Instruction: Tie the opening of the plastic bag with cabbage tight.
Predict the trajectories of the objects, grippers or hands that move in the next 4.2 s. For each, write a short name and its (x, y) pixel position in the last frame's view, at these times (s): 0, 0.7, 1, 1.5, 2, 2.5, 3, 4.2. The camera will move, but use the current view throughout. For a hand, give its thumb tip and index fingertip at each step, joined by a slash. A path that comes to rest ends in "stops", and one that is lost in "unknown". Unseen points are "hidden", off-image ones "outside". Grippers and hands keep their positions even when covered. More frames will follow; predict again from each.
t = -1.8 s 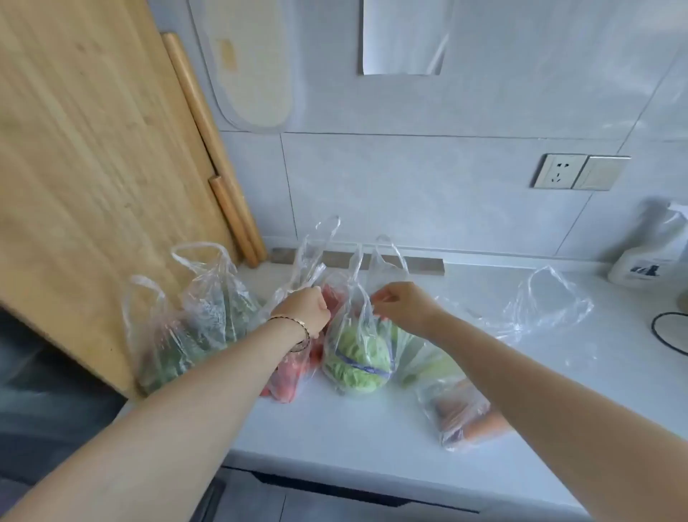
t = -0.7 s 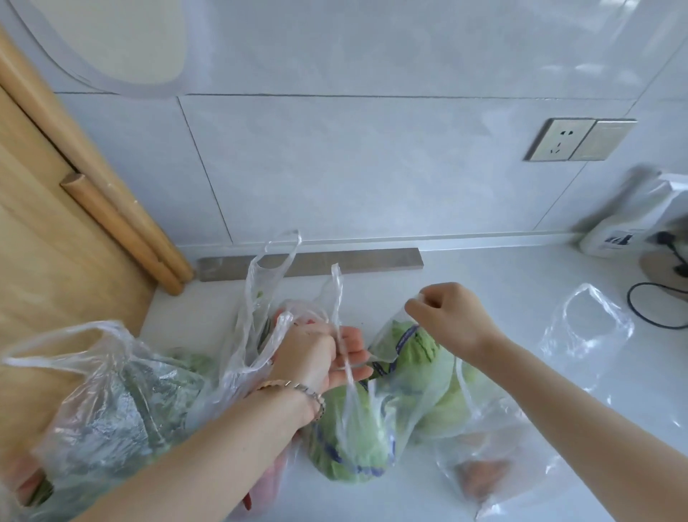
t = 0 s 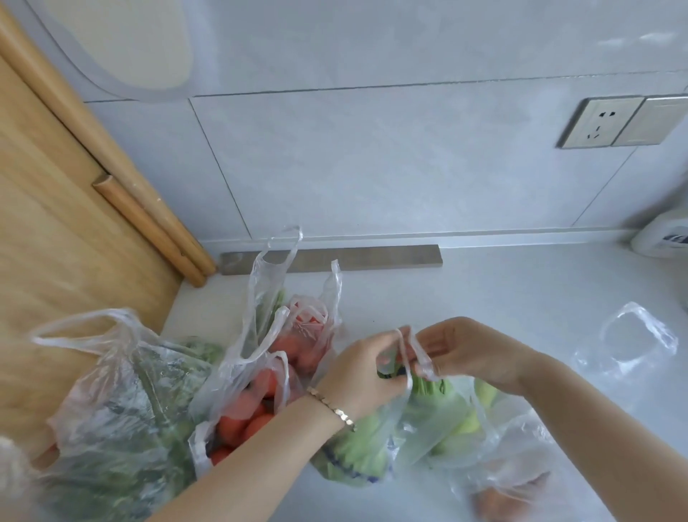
clear plastic bag of cabbages: (389, 422) (387, 401) (385, 405) (383, 401) (394, 404) (385, 402) (378, 405) (379, 408)
left hand: (413, 375)/(414, 341) (382, 388)/(374, 396) (372, 382)/(360, 401) (381, 413)/(356, 421) (386, 405)/(374, 409) (351, 421)/(342, 434) (365, 351)/(375, 330) (392, 374)/(379, 395)
right hand: (414, 376)/(399, 368) (415, 345)/(433, 357) (416, 324)/(426, 332) (419, 351)/(402, 358) (410, 336)/(418, 336) (398, 334)/(418, 342) (399, 351)/(385, 369) (397, 358)/(414, 362)

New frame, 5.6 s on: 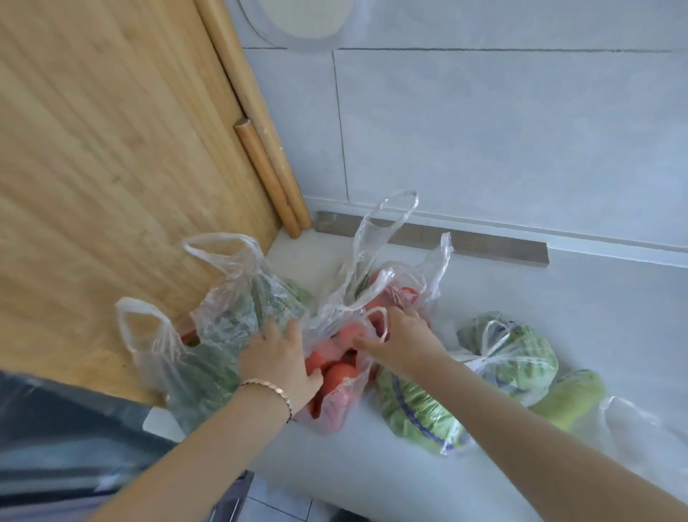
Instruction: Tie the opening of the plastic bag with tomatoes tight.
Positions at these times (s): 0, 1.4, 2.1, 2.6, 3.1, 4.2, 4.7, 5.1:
larger clear bag of tomatoes: (335, 377) (335, 379) (328, 385) (328, 387) (329, 394) (336, 388) (331, 394) (327, 394)
smaller clear bag of tomatoes: (400, 296) (400, 296) (400, 296) (400, 296) (400, 296) (400, 296) (400, 296) (403, 315)
left hand: (313, 367)/(289, 330) (342, 381)/(331, 366) (331, 423)/(311, 432) (279, 349)/(292, 340) (330, 376)/(326, 323) (330, 386)/(306, 400) (298, 371)/(301, 373) (389, 283)/(392, 281)
right hand: (354, 337)/(378, 327) (319, 395)/(308, 372) (343, 340)/(352, 348) (345, 329)/(344, 340) (319, 377)/(309, 358) (349, 342)/(355, 338) (354, 332)/(351, 343) (440, 256)/(457, 251)

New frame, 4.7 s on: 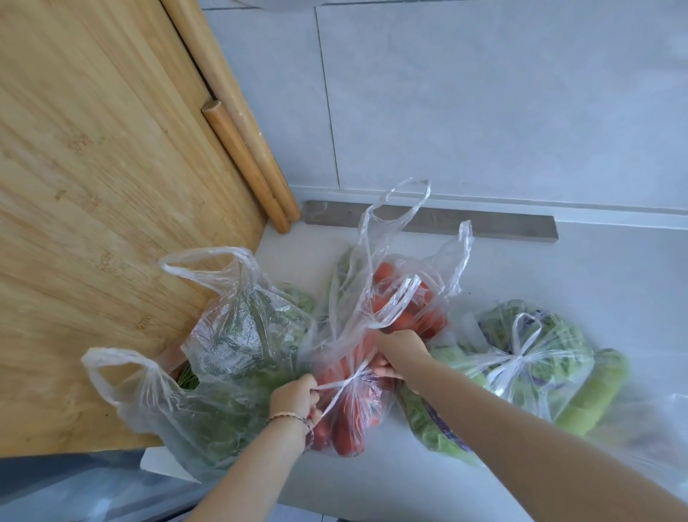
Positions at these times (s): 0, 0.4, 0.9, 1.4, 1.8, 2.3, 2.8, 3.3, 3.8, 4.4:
smaller clear bag of tomatoes: (411, 301) (426, 312) (415, 302) (418, 311) (419, 311) (421, 323) (417, 315) (425, 311) (420, 322) (427, 320)
left hand: (316, 387)/(321, 392) (416, 284)/(417, 282) (385, 245)/(390, 261) (416, 324)/(430, 284) (448, 325)/(445, 311) (430, 277)/(407, 291) (374, 313)/(363, 325) (389, 265)/(406, 255) (434, 300)/(440, 268) (420, 296)/(411, 296)
right hand: (373, 336)/(371, 349) (470, 248)/(484, 239) (485, 246)/(478, 268) (434, 336)/(419, 340) (438, 326)/(464, 332) (435, 274)/(450, 281) (431, 285)/(446, 294) (465, 265)/(460, 267) (428, 299)/(418, 286) (444, 287)/(459, 292)

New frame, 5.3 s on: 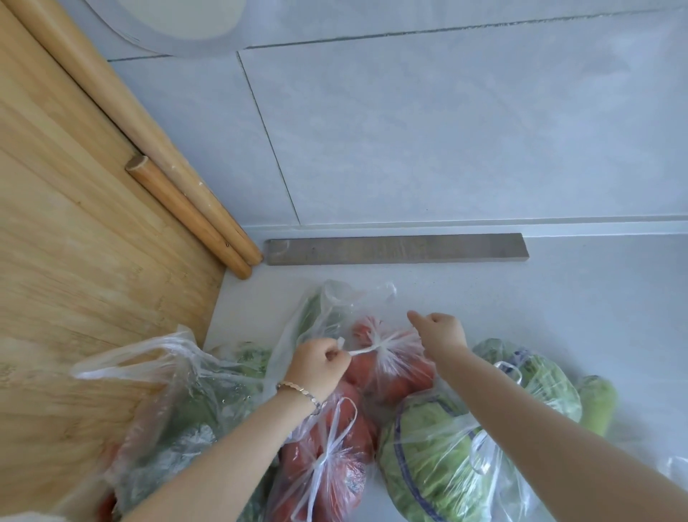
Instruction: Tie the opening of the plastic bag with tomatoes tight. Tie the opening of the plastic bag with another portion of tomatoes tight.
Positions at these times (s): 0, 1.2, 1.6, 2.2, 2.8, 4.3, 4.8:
clear bag of thin green stalks: (312, 325) (300, 378) (316, 382) (323, 361) (293, 346) (308, 352) (319, 349)
left hand: (340, 352)/(329, 369) (185, 362)/(200, 364) (298, 362)/(293, 352) (323, 396)/(299, 421) (244, 329)/(248, 309) (278, 350)/(278, 357) (285, 406)/(261, 432)
right hand: (412, 317)/(429, 331) (368, 334)/(394, 364) (353, 377)/(325, 354) (354, 371)/(373, 371) (318, 312)/(321, 347) (344, 334)/(332, 338) (356, 303)/(364, 309)

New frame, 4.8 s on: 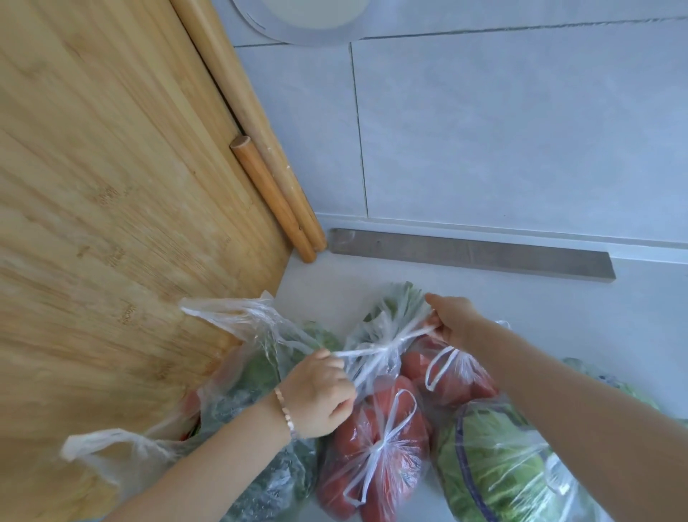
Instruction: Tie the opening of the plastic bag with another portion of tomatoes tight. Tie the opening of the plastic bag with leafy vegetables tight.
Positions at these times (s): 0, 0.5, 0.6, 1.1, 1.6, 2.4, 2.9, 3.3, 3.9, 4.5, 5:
clear bag of thin green stalks: (382, 339) (376, 338) (379, 341) (384, 336) (383, 334) (368, 362) (377, 330) stops
large clear bag of green vegetables: (253, 420) (253, 420) (253, 420) (253, 420) (253, 420) (253, 420) (257, 442) (236, 449) (256, 446) (251, 462) (266, 457)
left hand: (350, 386)/(327, 406) (359, 332)/(355, 294) (381, 342)/(373, 293) (391, 349)/(385, 346) (375, 370)/(356, 388) (330, 391)/(319, 363) (132, 436)/(142, 406) (119, 366)/(85, 398) (273, 443)/(261, 335) (292, 421)/(290, 355) (243, 410)/(222, 439)
right hand: (424, 300)/(434, 306) (391, 328)/(369, 322) (377, 339)/(361, 328) (387, 359)/(385, 355) (412, 320)/(433, 318) (405, 337)/(395, 338) (238, 346)/(237, 269) (244, 305)/(268, 332) (248, 401)/(249, 388) (204, 484)/(215, 438) (269, 365)/(266, 362)

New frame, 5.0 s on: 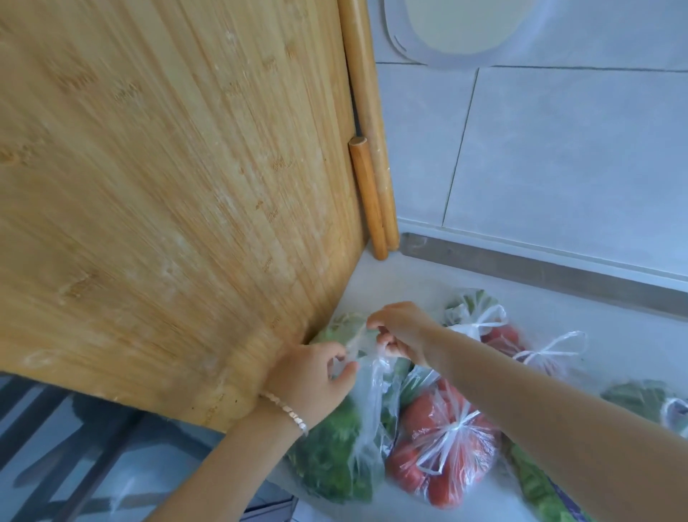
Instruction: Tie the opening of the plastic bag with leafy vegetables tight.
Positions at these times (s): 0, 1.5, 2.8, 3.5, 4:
large clear bag of green vegetables: (346, 420) (357, 395) (349, 394) (355, 389) (349, 392)
left hand: (360, 360)/(342, 379) (326, 420)/(314, 426) (345, 336)/(343, 339) (349, 357)/(322, 381) (329, 346)/(322, 372)
right hand: (372, 332)/(375, 327) (393, 323)/(400, 325) (386, 333)/(393, 359) (380, 313)/(391, 323) (393, 317)/(395, 336)

